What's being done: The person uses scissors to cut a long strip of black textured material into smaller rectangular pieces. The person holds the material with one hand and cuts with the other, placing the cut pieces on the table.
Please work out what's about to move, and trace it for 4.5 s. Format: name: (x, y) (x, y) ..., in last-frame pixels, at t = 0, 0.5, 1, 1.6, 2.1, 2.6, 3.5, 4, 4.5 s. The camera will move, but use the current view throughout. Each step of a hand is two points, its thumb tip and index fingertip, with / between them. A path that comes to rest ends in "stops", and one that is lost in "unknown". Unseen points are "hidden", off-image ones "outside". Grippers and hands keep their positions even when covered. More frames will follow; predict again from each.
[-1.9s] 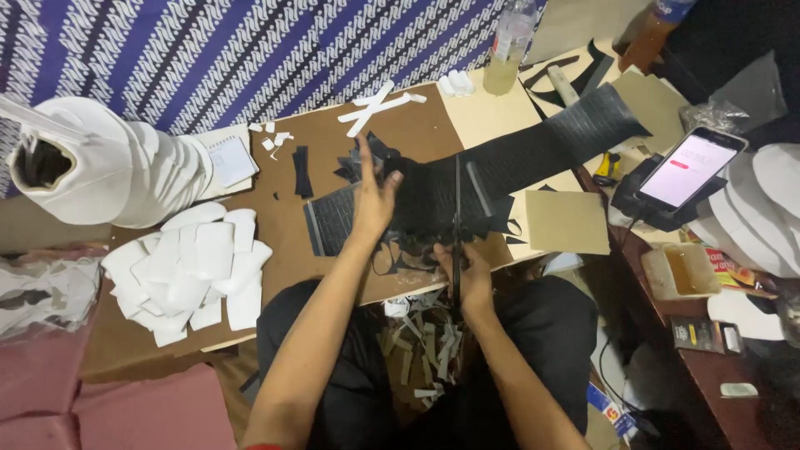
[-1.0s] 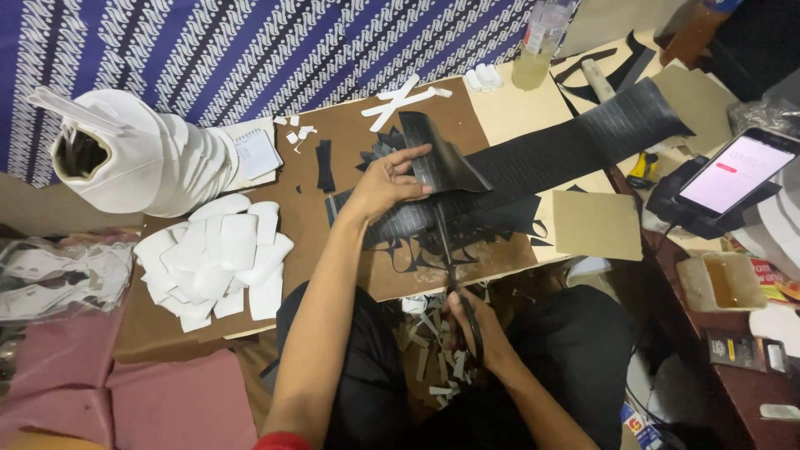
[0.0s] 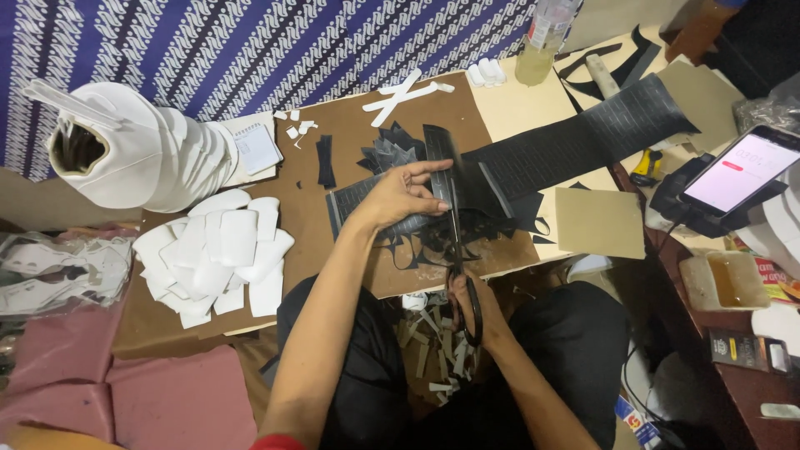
large black scissors: (459, 257) (459, 257) (460, 258) (460, 256) (459, 250) (458, 250) (457, 242) (456, 243) (456, 237)
short wide black textured sheet: (461, 180) (461, 180) (465, 181) (466, 180) (467, 184) (468, 184) (471, 191) stops
left hand: (443, 210)/(445, 163) (444, 211)/(448, 164) (445, 211)/(447, 165) (449, 208)/(448, 156) (444, 207)/(449, 162) (445, 206)/(449, 162) (446, 203)/(447, 158) (444, 191)/(435, 149) (442, 196)/(436, 151)
right hand: (455, 281)/(449, 298) (456, 278)/(454, 299) (456, 276)/(452, 303) (454, 275)/(454, 307) (452, 269)/(450, 297) (453, 268)/(449, 297) (453, 252)/(445, 288) (445, 263)/(451, 299) (439, 252)/(437, 289)

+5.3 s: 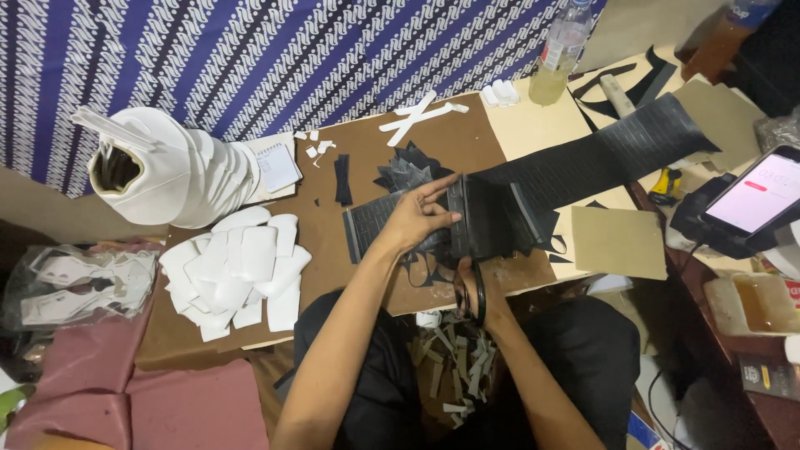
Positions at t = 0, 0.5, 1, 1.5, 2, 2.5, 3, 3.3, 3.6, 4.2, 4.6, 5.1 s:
large black scissors: (471, 247) (470, 246) (469, 246) (470, 252) (461, 270) (457, 273) (457, 271) (458, 271) (458, 269) (491, 246) (533, 229) (535, 227)
narrow black strip: hidden hidden hidden (436, 189) (428, 211) (423, 214) (425, 214) (426, 215) (426, 213) (434, 221) (459, 223) (458, 205)
left hand: (458, 221)/(454, 177) (458, 221)/(453, 177) (456, 221)/(451, 177) (438, 192)/(431, 163) (429, 208)/(429, 199) (425, 213)/(426, 208) (428, 212)/(429, 209) (428, 211)/(429, 208) (428, 212)/(428, 209) (434, 194)/(430, 186) (429, 199)/(431, 182) (468, 210)/(462, 185)
right hand: (465, 253)/(459, 298) (464, 251)/(458, 291) (461, 251)/(456, 291) (459, 262)/(458, 294) (446, 279)/(451, 291) (439, 282)/(437, 290) (438, 274)/(441, 296) (451, 290)/(458, 311) (456, 288)/(458, 308) (465, 263)/(465, 279) (481, 244)/(492, 241) (486, 244)/(496, 242)

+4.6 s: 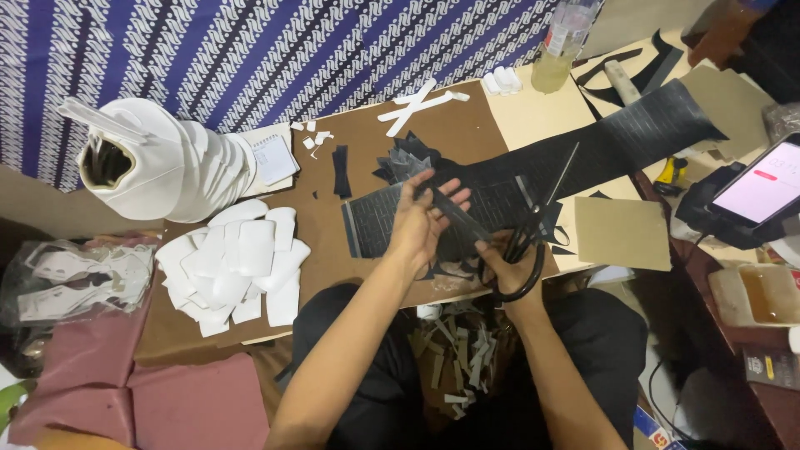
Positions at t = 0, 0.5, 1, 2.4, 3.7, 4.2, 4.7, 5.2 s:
large black scissors: (534, 222) (536, 220) (484, 241) (513, 234) (461, 269) (462, 267) stops
short wide black textured sheet: (481, 212) (481, 212) (481, 212) (479, 218) (455, 163) (456, 173) (460, 175) (466, 176)
narrow black strip: (459, 217) (457, 200) (376, 184) (355, 173) stops
left hand: (428, 192)/(430, 174) (468, 203)/(461, 178) (415, 185)/(406, 172) (435, 220)/(433, 195) (434, 200)/(437, 148) (447, 215)/(446, 155) (450, 216)/(454, 160) (452, 218)/(456, 163)
right hand: (481, 238)/(492, 235) (486, 238)/(496, 235) (474, 249)/(466, 275) (504, 240)/(483, 264) (461, 298)/(456, 312) (459, 295)/(452, 307) (466, 295)/(455, 305) (473, 294)/(456, 307)

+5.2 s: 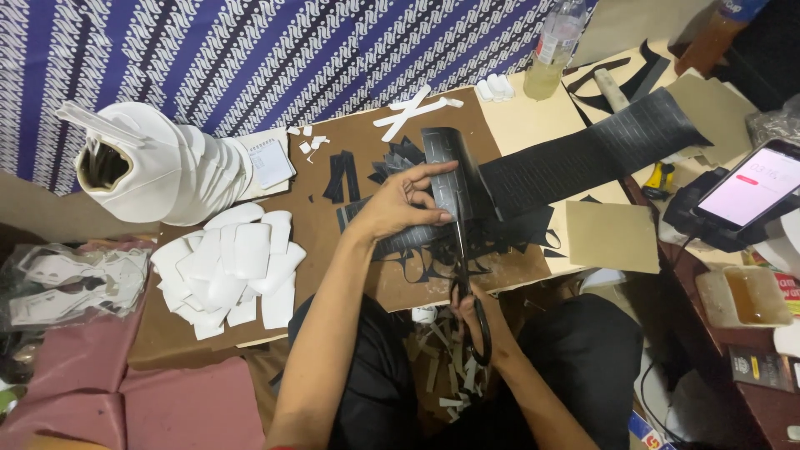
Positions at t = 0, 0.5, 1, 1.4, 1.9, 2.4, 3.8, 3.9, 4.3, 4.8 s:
short wide black textured sheet: (459, 179) (458, 179) (460, 180) (461, 180) (462, 179) (465, 184) (470, 195) stops
left hand: (447, 221)/(450, 167) (447, 221)/(451, 168) (450, 220)/(454, 167) (450, 221)/(455, 168) (450, 224)/(455, 169) (453, 229)/(459, 173) (456, 217)/(458, 165) (456, 218)/(458, 165) (456, 217)/(459, 165) (452, 203)/(450, 158)

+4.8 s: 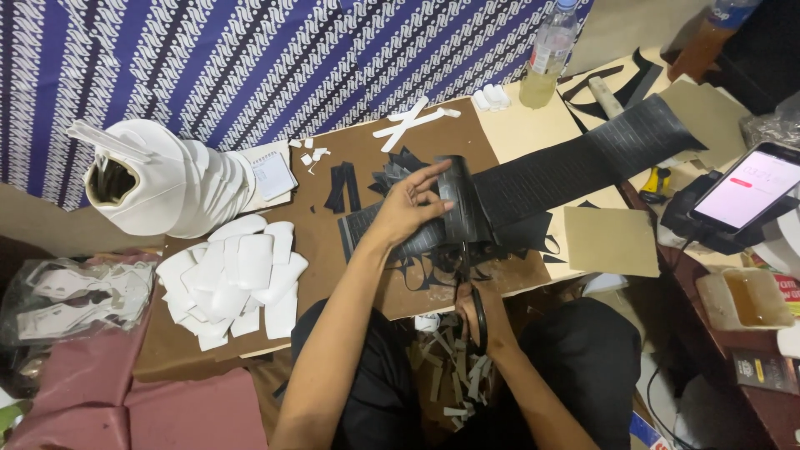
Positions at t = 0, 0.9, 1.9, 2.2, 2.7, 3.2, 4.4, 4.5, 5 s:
large black scissors: (466, 260) (469, 255) (470, 245) (471, 246) (467, 245) (469, 246) (452, 269) stops
short wide black textured sheet: (465, 202) (468, 207) (469, 208) (469, 209) (470, 210) (447, 220) stops
narrow black strip: hidden hidden hidden hidden hidden (439, 187) (424, 212) stops
left hand: (450, 209)/(447, 165) (454, 215)/(452, 166) (453, 210)/(450, 165) (450, 209)/(447, 163) (451, 211)/(448, 168) (445, 200)/(444, 157) (423, 213)/(427, 213) stops
right hand: (457, 290)/(461, 315) (454, 282)/(463, 312) (464, 252)/(456, 293) (460, 253)/(459, 295) (459, 252)/(457, 294) (461, 255)/(459, 294) (440, 286)/(439, 291) (448, 291)/(447, 300) (450, 290)/(451, 296)

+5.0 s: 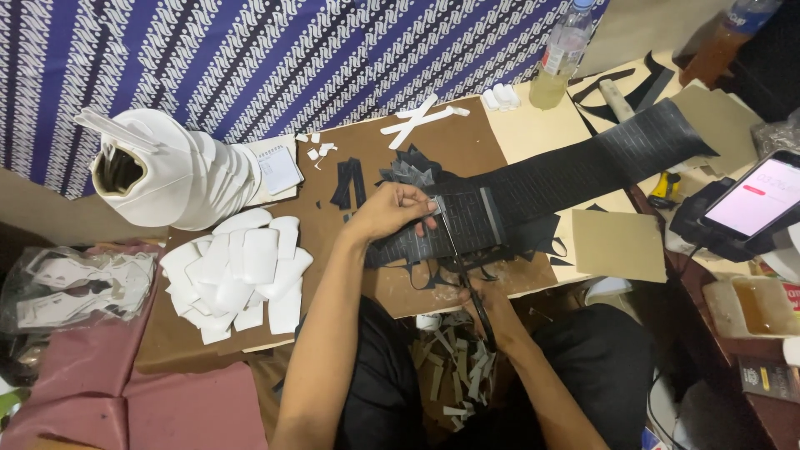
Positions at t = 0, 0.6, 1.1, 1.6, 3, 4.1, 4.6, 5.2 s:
large black scissors: (462, 269) (465, 269) (511, 242) (507, 245) (519, 256) (478, 283) (468, 276) (468, 277)
short wide black textured sheet: (462, 222) (462, 222) (462, 222) (462, 222) (460, 213) (466, 175) (473, 188) (469, 189)
narrow black strip: (435, 211) (434, 211) (464, 238) (345, 186) (338, 185) stops
left hand: (435, 211)/(438, 212) (441, 205)/(442, 207) (465, 212)/(465, 208) (385, 197)/(382, 194) (421, 183)/(409, 168) (448, 207)/(450, 157) (453, 226)/(463, 174) (449, 230)/(457, 174)
right hand: (455, 290)/(456, 297) (459, 286)/(463, 301) (465, 256)/(480, 256) (469, 250)/(480, 256) (476, 255)/(485, 271) (478, 312)/(470, 326) (469, 306)/(462, 320) (470, 301)/(461, 324)

